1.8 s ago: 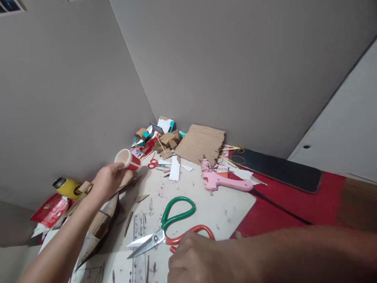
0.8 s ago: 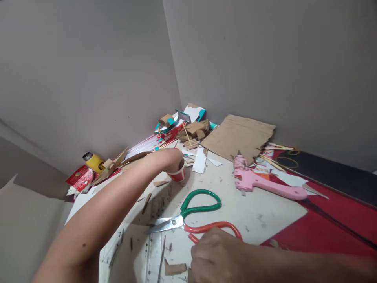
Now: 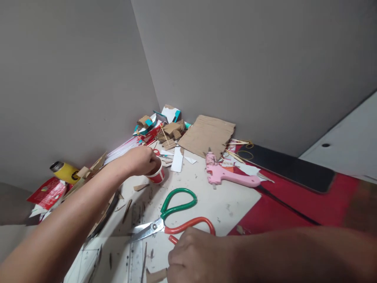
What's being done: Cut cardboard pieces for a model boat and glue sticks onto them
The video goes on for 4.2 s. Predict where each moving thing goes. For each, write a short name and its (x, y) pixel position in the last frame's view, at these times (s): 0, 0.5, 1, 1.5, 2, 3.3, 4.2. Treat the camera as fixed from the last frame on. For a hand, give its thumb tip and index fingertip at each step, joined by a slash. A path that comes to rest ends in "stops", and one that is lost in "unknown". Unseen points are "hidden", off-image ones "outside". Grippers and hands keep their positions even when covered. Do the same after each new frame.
wooden toothpick: hidden (153, 155) (151, 157) (139, 159) (156, 207) (165, 206) hidden
left hand: (151, 165)/(150, 173) (152, 157)/(150, 162) (150, 154)/(149, 164) (141, 155)/(138, 166) (150, 197)/(157, 191) (151, 213)/(158, 223) (127, 236)/(129, 242)
right hand: outside outside/(181, 282) outside/(185, 277) (175, 211)/(170, 199) (160, 220)/(165, 231) (172, 217)/(175, 222) (165, 234)/(168, 243)

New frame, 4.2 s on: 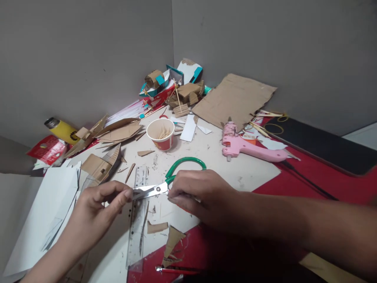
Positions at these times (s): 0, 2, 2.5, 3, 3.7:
wooden toothpick: hidden hidden hidden (159, 97) (167, 171)
left hand: (130, 194)/(132, 199) (151, 127)/(150, 130) (157, 125)/(154, 129) (165, 105)/(159, 111) (162, 168)/(164, 166)

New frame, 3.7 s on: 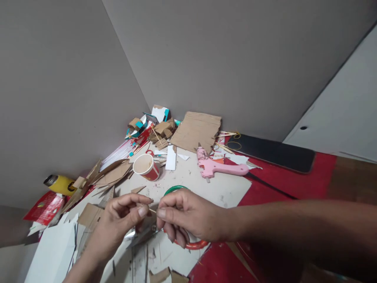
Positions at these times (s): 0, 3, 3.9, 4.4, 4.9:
red pencil: outside outside outside (182, 255) (169, 221)
triangular cardboard scrap: (179, 278) (179, 278) outside outside outside
left hand: (148, 209)/(151, 205) outside outside outside outside/(265, 263)
right hand: (153, 212)/(161, 228) outside outside outside (170, 253)/(180, 250)

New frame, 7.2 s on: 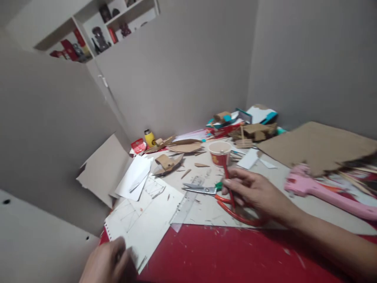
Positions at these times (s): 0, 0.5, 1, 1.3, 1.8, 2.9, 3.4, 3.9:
red pencil: (229, 185) (248, 180) (253, 185) (256, 183) (246, 173) hidden (256, 180) (256, 180)
curved corrugated cardboard canopy: (163, 161) (163, 161) (166, 158) (167, 158) (164, 148) (189, 163) (183, 161) (177, 160)
pink hot glue gun: (318, 189) (318, 189) (318, 189) (318, 189) (318, 189) (318, 189) (318, 189) (311, 180)
right hand: (220, 180)/(222, 182) (251, 182)/(251, 185) (251, 179)/(257, 181) (255, 180)/(258, 182) (222, 163)/(221, 167) (203, 159)/(203, 159) (331, 147)/(328, 147) (320, 185)/(311, 169)

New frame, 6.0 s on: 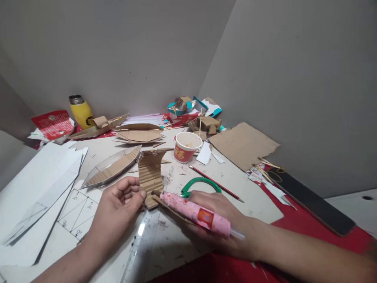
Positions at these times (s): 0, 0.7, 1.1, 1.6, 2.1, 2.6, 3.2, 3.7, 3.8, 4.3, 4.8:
curved corrugated cardboard canopy: (151, 178) (152, 178) (150, 180) (149, 176) (153, 182) (151, 180) (136, 165) (137, 163) (135, 164) (136, 164) (143, 170)
pink hot glue gun: (196, 214) (195, 219) (198, 218) (203, 225) (201, 224) (202, 220) (238, 201) (248, 191) (225, 194) stops
left hand: (150, 191)/(146, 186) (151, 194)/(147, 188) (151, 194)/(146, 188) (147, 189)/(140, 185) (148, 193)/(145, 188) (146, 191)/(144, 187) (138, 180)/(130, 175) (139, 180)/(130, 173) (139, 180)/(130, 174) (138, 181)/(132, 175) (140, 184)/(135, 180)
right hand: (188, 224)/(182, 216) (192, 227)/(199, 226) (197, 226)/(200, 225) (193, 233)/(185, 221) (195, 234)/(183, 220) (197, 229)/(197, 224) (239, 203)/(237, 199) (251, 203)/(243, 187) (233, 216)/(222, 199) (192, 198)/(197, 196) (200, 226)/(194, 232)

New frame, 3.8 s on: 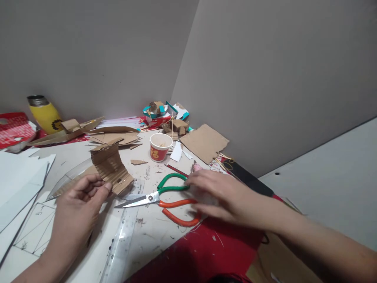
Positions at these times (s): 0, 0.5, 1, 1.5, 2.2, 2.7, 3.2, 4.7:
curved corrugated cardboard canopy: (111, 167) (112, 167) (119, 173) (120, 176) (128, 182) (127, 183) (125, 183) (123, 188)
left hand: (115, 183)/(106, 178) (115, 184)/(108, 179) (117, 186)/(112, 183) (119, 188)/(113, 187) (127, 194)/(124, 190) (127, 196)/(124, 190) (127, 197)/(123, 191) (128, 192)/(128, 182)
right hand: (197, 203)/(189, 190) (166, 193)/(171, 192) (174, 217)/(169, 224) (168, 211)/(167, 218) (137, 187)/(140, 191) (135, 194)/(137, 197) (134, 192)/(136, 197) (125, 205)/(125, 193)

